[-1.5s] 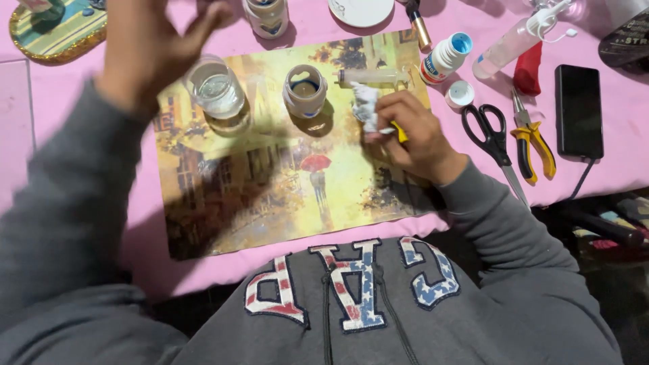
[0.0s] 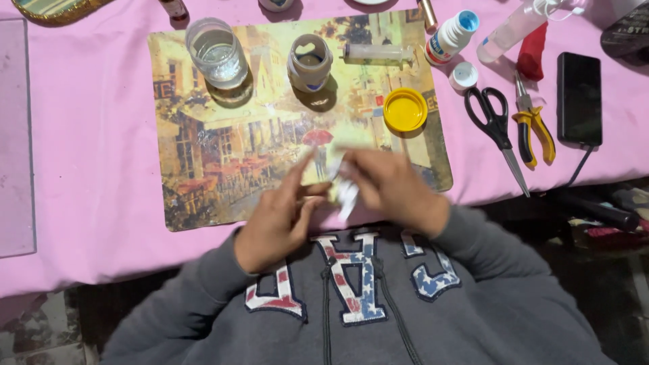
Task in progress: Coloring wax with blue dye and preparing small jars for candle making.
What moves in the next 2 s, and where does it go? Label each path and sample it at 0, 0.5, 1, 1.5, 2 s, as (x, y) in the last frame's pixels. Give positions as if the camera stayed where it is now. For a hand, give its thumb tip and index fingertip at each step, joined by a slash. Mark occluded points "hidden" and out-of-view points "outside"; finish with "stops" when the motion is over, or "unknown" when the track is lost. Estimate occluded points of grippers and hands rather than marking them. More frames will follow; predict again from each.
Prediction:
crumpled white tissue: (344, 189) (355, 155) stops
small frosted jar with heart decoration: (310, 63) (309, 62) (309, 59) outside outside
left hand: (318, 197)/(319, 161) (299, 180)/(299, 163) (294, 109)/(286, 96) outside outside
right hand: (341, 172)/(349, 167) (316, 86)/(299, 4) (307, 79)/(293, 9) (326, 14)/outside unknown

